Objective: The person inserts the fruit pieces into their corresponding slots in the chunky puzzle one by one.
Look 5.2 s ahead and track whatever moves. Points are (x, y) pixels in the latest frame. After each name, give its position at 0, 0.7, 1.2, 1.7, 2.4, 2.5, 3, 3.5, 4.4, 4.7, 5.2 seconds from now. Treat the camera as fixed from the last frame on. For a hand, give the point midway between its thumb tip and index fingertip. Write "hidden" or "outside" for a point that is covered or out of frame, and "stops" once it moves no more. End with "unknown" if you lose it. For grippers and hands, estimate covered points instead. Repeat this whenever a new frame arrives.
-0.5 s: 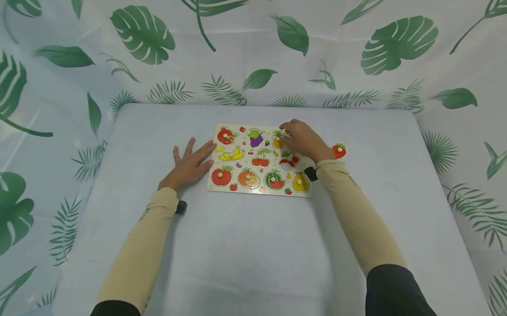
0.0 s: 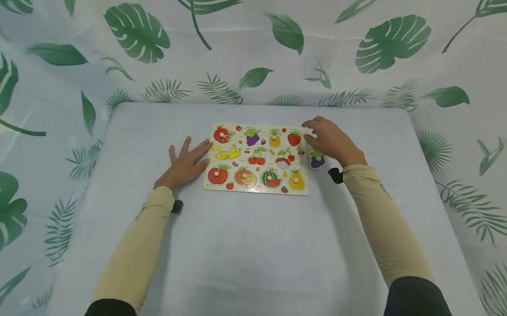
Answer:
purple grape puzzle piece: (317, 160) (317, 160) (316, 159) (315, 159) (292, 141) (287, 140) (263, 137) (249, 138) stops
right hand: (312, 134) (325, 154) (324, 159) (324, 157) (301, 142) (295, 141) (271, 135) (259, 135) stops

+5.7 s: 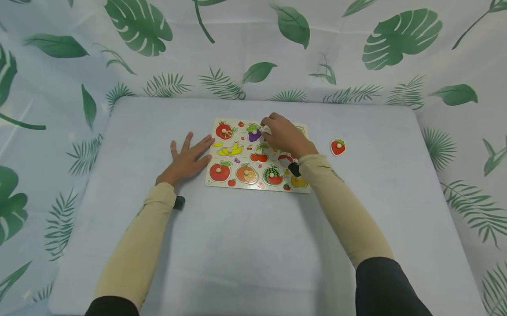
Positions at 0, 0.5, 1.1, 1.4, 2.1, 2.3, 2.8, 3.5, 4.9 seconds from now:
red strawberry puzzle piece: (337, 147) (337, 147) (337, 147) (337, 147) (337, 148) (337, 149) (334, 149) (303, 137) (296, 139)
right hand: (270, 132) (303, 133) (342, 134) (349, 140) (347, 149) (348, 150) (345, 147) (313, 136) (305, 138)

